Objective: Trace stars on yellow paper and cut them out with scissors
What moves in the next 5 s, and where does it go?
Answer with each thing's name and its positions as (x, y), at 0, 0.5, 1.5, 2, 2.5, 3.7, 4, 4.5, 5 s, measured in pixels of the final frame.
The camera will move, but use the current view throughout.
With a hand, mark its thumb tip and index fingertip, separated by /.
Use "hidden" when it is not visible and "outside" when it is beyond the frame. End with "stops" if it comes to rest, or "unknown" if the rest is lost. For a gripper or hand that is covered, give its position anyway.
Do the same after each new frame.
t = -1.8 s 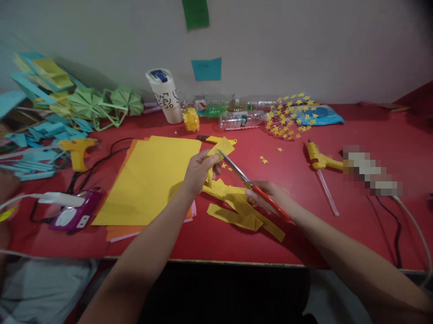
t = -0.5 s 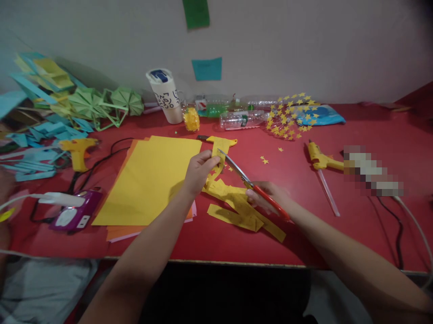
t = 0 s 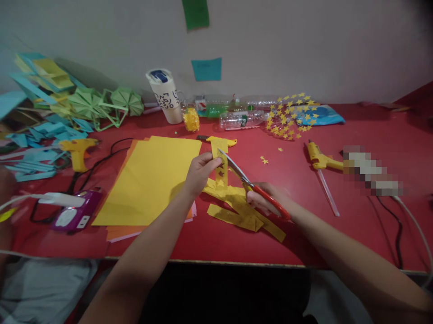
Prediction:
red-handled scissors: (252, 186) (252, 186) (252, 185) (252, 185) (252, 184) (261, 173) (258, 176) (251, 184) (250, 185)
yellow paper strip with star cutouts: (221, 160) (222, 158) (221, 158) (222, 159) (220, 160) (227, 139) (230, 139) (211, 147) (209, 151)
left hand: (224, 159)/(219, 168) (225, 159)/(222, 167) (223, 160)/(220, 166) (223, 160)/(219, 167) (222, 160)/(218, 166) (210, 149)/(205, 146) (231, 160)/(233, 174) (217, 148)/(213, 162) (215, 154)/(216, 166)
right hand: (239, 196)/(254, 202) (240, 193)/(252, 202) (237, 194)/(252, 202) (236, 194)/(253, 202) (238, 195)/(254, 202) (252, 175)/(255, 192) (249, 179)/(255, 196) (238, 195)/(254, 201) (240, 196)/(255, 202)

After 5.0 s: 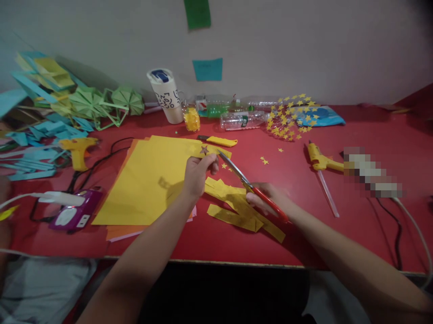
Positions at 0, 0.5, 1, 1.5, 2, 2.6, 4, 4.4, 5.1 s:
left hand: (216, 154)/(216, 166) (215, 155)/(217, 165) (216, 156)/(217, 166) (215, 156)/(216, 166) (214, 156)/(215, 166) (213, 155)/(210, 159) (222, 157)/(218, 168) stops

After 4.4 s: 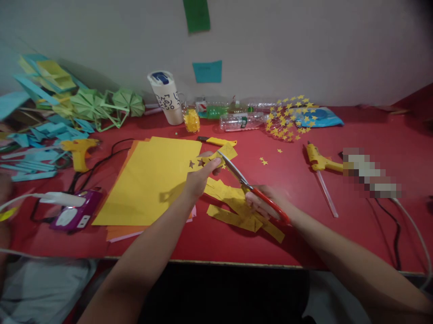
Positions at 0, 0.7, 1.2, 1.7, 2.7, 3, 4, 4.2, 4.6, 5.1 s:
yellow paper strip with star cutouts: (212, 158) (210, 158) (209, 158) (207, 151) (203, 148) (203, 148) (211, 148) stops
left hand: (220, 157)/(217, 170) (218, 159)/(216, 170) (218, 158)/(215, 168) (212, 155)/(207, 156) (213, 158)/(209, 159) (214, 158)/(209, 159) (212, 152)/(206, 160) stops

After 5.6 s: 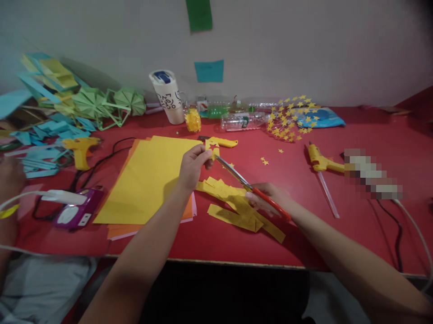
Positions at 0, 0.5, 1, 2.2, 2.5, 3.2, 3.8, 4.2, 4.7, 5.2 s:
left hand: (212, 153)/(208, 160) (218, 157)/(212, 158) (218, 159)/(213, 160) (218, 159)/(212, 158) (216, 157)/(213, 159) (212, 152)/(208, 157) (213, 153)/(208, 157) (213, 153)/(209, 157) (218, 155)/(211, 161) (216, 156)/(212, 161)

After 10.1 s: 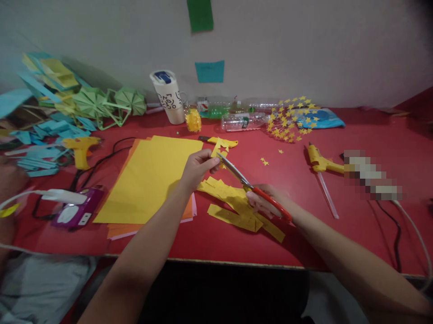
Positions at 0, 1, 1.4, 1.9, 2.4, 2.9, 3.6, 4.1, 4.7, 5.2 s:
yellow paper strip with star cutouts: (221, 149) (227, 150) (227, 154) (225, 154) (222, 150) (222, 148) (222, 149) (222, 149) (222, 149) (238, 157)
left hand: (221, 160)/(214, 166) (215, 156)/(212, 159) stops

